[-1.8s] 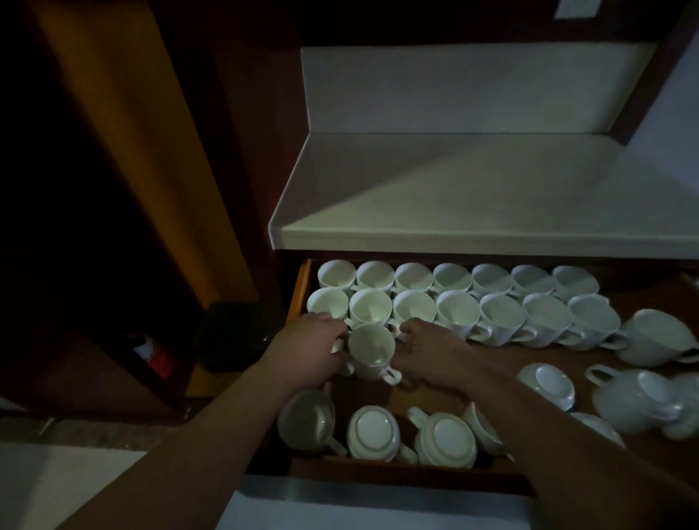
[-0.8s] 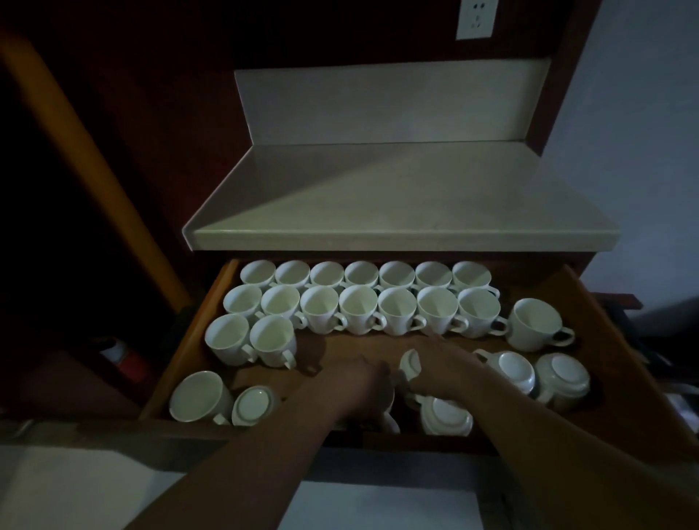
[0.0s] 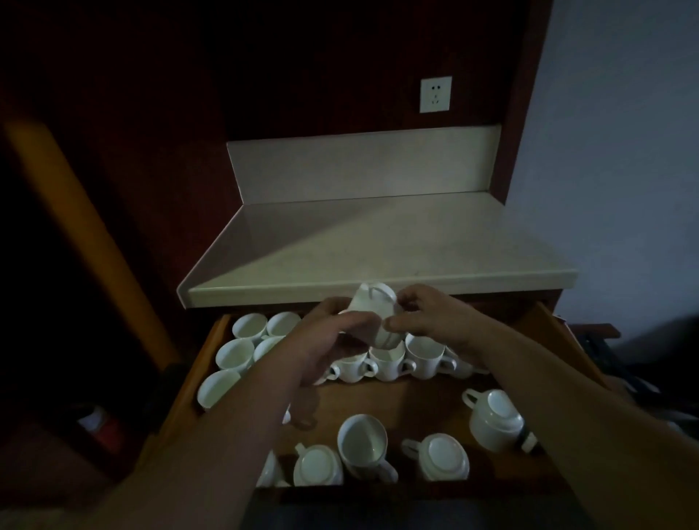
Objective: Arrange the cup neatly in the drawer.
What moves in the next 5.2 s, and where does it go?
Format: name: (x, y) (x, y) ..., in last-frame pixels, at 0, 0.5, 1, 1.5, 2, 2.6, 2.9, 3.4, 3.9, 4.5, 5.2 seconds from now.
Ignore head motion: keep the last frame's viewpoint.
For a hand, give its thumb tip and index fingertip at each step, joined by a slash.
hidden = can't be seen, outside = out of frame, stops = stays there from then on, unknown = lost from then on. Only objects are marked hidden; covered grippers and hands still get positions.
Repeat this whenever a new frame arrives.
white ceramic cup: (374, 314) (380, 334) (413, 379) (392, 376) (356, 395) (350, 396) (353, 393) (351, 389) stops
white ceramic cup: (364, 446) (364, 446) (371, 452) (327, 395) (313, 396) (310, 394) (310, 392) stops
left hand: (377, 316)/(369, 309) (390, 351)/(366, 288) (369, 472)/(393, 414) (327, 413)/(333, 364) (321, 415)/(332, 364) (305, 404)/(316, 395) (304, 400)/(312, 395) (287, 407)/(303, 378) (283, 403)/(291, 369) (282, 406)/(295, 385) (313, 393)/(313, 388)
right hand: (381, 321)/(389, 304) (365, 331)/(379, 314) (402, 373)/(421, 361) (380, 376)/(399, 358) (345, 419)/(363, 393) (333, 421)/(363, 371) (340, 419)/(365, 394) (342, 408)/(361, 377) (342, 405)/(360, 375) (336, 407)/(358, 377) (349, 401)/(361, 377)

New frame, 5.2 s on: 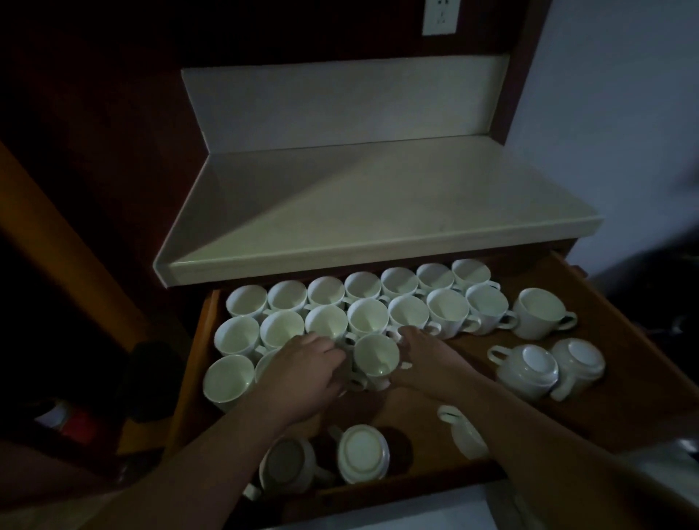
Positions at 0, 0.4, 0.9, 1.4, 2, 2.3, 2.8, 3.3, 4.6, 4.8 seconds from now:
white ceramic cup: (540, 313) (530, 315) (541, 312) (534, 311) (543, 272) (493, 345) (475, 353) (490, 349) stops
white ceramic cup: (528, 370) (528, 370) (568, 368) (571, 364) (525, 270) (507, 285) (446, 320) (500, 312) (445, 349) (444, 349)
left hand: (347, 372)/(342, 366) (443, 336)/(441, 334) (551, 379)/(545, 334) (547, 380)/(524, 338) (491, 276)/(445, 273) (468, 295)/(423, 278) (412, 325)/(396, 305) (445, 327)/(442, 303) (370, 379)/(371, 372) (370, 377)/(372, 372)
right hand: (386, 376)/(394, 347) (519, 313)/(518, 304) (560, 332)/(558, 294) (544, 323)/(552, 293) (543, 285)/(554, 247) (499, 351)/(498, 323) (482, 356)/(477, 321) (457, 323)/(428, 275) (407, 370)/(427, 327) (403, 369)/(428, 325)

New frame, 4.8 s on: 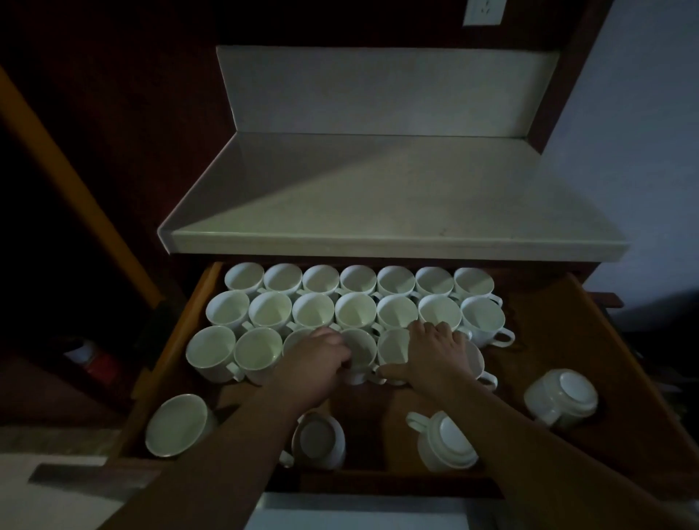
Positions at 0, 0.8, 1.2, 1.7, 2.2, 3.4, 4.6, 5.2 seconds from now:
white ceramic cup: (466, 363) (452, 361) stops
white ceramic cup: (561, 398) (561, 398) (561, 398) (563, 401) (548, 296) (505, 356) (496, 364) (496, 364)
white ceramic cup: (266, 438) (266, 438) (266, 438) (266, 438) (266, 438) (266, 438) (266, 438) (226, 444)
left hand: (342, 370)/(346, 366) (398, 365)/(400, 365) (420, 367)/(414, 350) (456, 369)/(452, 369) (562, 314)/(533, 281) (440, 373)/(442, 363) (294, 339)/(295, 328) (187, 441)/(212, 410)
right hand: (375, 369)/(412, 329) (452, 386)/(464, 362) (483, 357)/(491, 351) (552, 402)/(555, 383) (573, 282)/(559, 284) (499, 384)/(512, 341) (447, 307)/(453, 300) (230, 438)/(237, 414)

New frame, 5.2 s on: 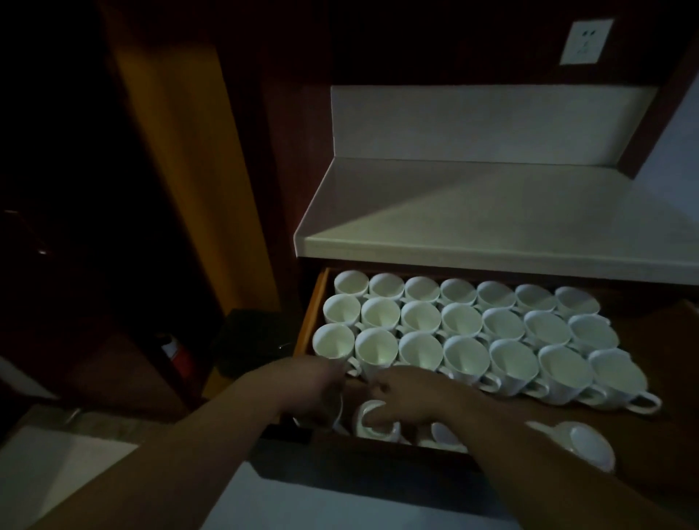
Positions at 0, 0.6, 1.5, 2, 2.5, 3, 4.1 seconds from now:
white ceramic cup: (321, 407) (321, 402) (319, 398) (319, 398) (320, 399) (323, 397) (328, 384)
white ceramic cup: (378, 421) (379, 413) (377, 300) (369, 324) (371, 380) (373, 398) (369, 391)
left hand: (334, 417)/(351, 393) (348, 429)/(355, 391) (378, 287)/(371, 281) (370, 280)/(371, 313) (346, 426)/(349, 374) (330, 408)/(348, 365) (327, 405)/(331, 398)
right hand: (376, 418)/(376, 398) (374, 408)/(381, 400) (384, 288)/(386, 272) (365, 353)/(371, 291) (355, 406)/(382, 348) (363, 417)/(385, 363) (353, 421)/(381, 367)

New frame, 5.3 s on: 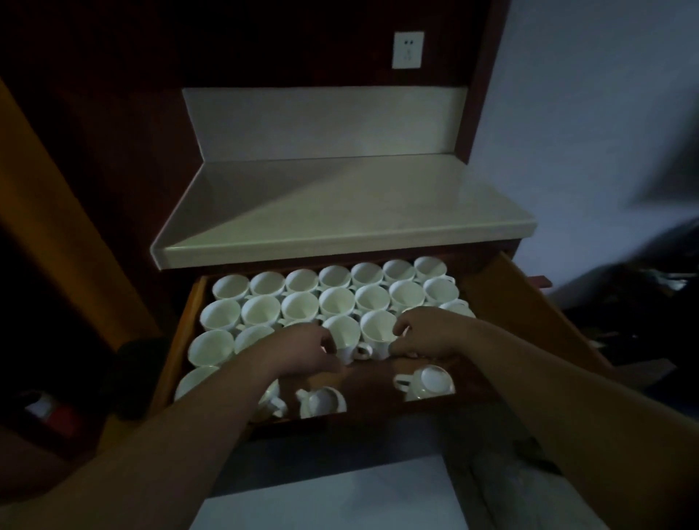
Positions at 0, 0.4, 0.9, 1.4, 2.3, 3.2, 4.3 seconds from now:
white ceramic cup: (430, 384) (432, 384) (429, 377) (399, 294) (292, 346) (311, 384) (303, 383)
white ceramic cup: (322, 402) (323, 406) (333, 402) (359, 392) (357, 396) (392, 318) (343, 299)
left hand: (346, 365)/(335, 353) (356, 410)/(342, 398) (369, 413)/(350, 396) (384, 376)/(362, 356) (303, 370)/(297, 323) (328, 396)/(331, 350) (356, 318)/(346, 255)
right hand: (388, 350)/(401, 344) (417, 391)/(428, 373) (427, 372)/(433, 361) (406, 281)/(409, 286) (339, 409)/(344, 393) (392, 295)/(396, 305) (333, 300)/(336, 268)

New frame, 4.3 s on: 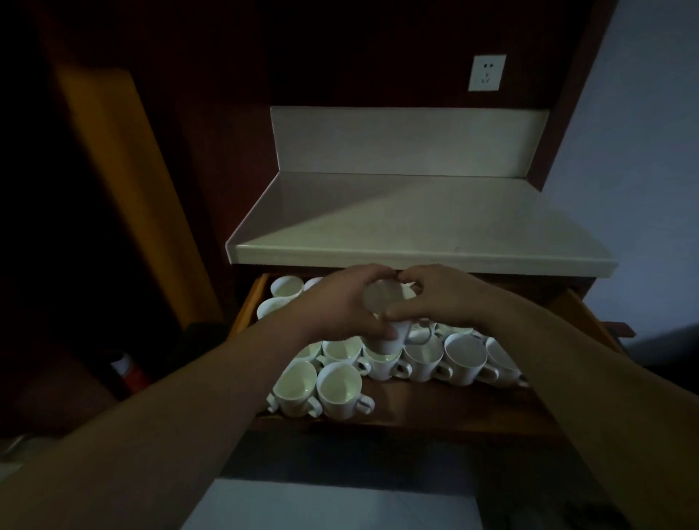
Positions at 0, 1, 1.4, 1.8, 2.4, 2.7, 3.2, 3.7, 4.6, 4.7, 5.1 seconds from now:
wooden drawer: (421, 358) (421, 358) (421, 358) (421, 358) (421, 358) (421, 358) (421, 358) (421, 358) (424, 342) (423, 336) (416, 321)
white ceramic cup: (247, 377) (247, 377) (247, 377) (247, 377) (247, 377) (247, 377) (252, 382) (253, 383) (285, 347) stops
white ceramic cup: (296, 389) (296, 389) (296, 389) (295, 390) (290, 385) (288, 384) (299, 366) stops
white ceramic cup: (341, 390) (341, 390) (338, 387) (338, 386) (337, 386) (336, 386) (341, 370) stops
white ceramic cup: (388, 314) (383, 365) (380, 369) (376, 376) (379, 383) (378, 385) (372, 387) (388, 366) stops
left hand: (398, 334)/(396, 272) (321, 384)/(329, 348) (319, 408)/(329, 374) (320, 408)/(325, 378) (332, 405)/(323, 378) (334, 410)/(327, 377) (265, 391)/(272, 381) (274, 376)/(274, 358) (386, 401)/(347, 397) (383, 382)/(345, 381) (381, 327)/(348, 330)
right hand: (377, 313)/(385, 283) (374, 368)/(400, 336) (370, 376)/(398, 331) (366, 383)/(394, 345) (369, 380)/(396, 362) (374, 388)/(400, 362) (376, 372)/(391, 376) (399, 361)/(414, 351) (457, 406)/(463, 378) (452, 389)/(459, 362) (441, 332)/(450, 321)

